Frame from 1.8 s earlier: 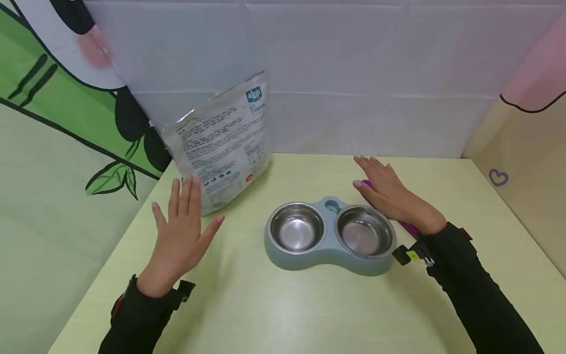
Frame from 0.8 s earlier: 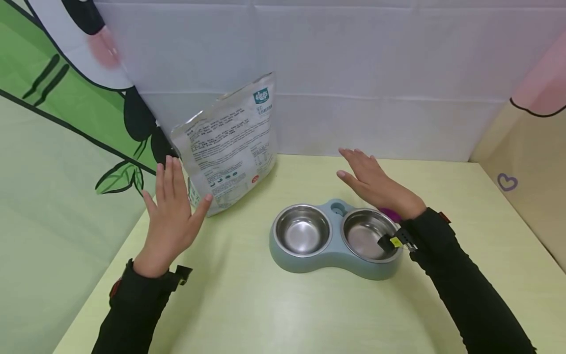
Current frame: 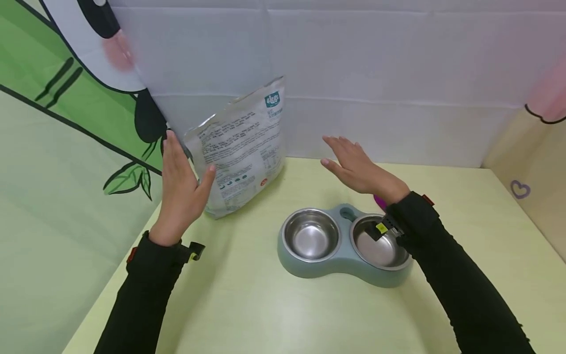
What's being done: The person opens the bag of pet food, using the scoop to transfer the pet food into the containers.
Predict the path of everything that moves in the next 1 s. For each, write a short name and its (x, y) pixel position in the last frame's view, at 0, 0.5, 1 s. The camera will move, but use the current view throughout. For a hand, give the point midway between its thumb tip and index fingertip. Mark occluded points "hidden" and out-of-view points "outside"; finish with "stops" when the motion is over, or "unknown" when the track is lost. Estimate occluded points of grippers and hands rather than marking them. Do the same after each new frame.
left hand: (187, 151) (184, 136) (183, 136)

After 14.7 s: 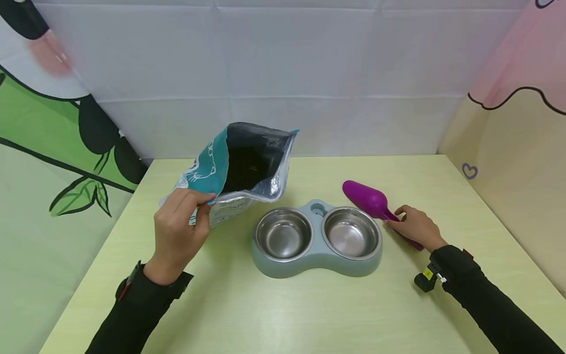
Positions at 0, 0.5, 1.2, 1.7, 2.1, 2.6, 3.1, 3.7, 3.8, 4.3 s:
purple plastic scoop: (376, 205) (375, 203) (382, 195) (384, 185) (376, 174) (370, 156) (356, 149) (328, 153) (324, 153) hidden
right hand: (381, 218) (381, 221) (387, 214) (389, 201) (386, 193) (386, 179) (374, 169) (351, 167) (347, 166) unknown

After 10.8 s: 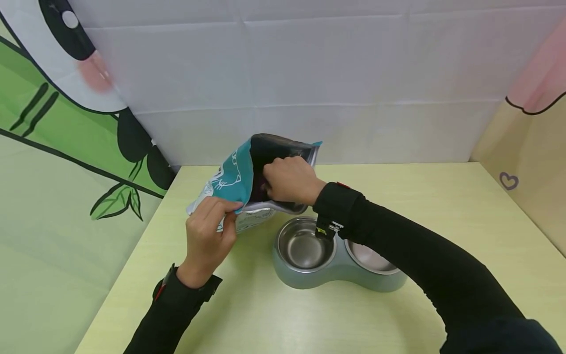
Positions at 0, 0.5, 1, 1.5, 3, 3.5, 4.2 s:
purple plastic scoop: (264, 187) (264, 186) (268, 182) (273, 180) (280, 174) (286, 171) (290, 166)
left hand: (230, 206) (231, 206) (235, 203) (238, 200) stops
right hand: (264, 185) (264, 186) (270, 184) (277, 180) (289, 180) (294, 175) (299, 170)

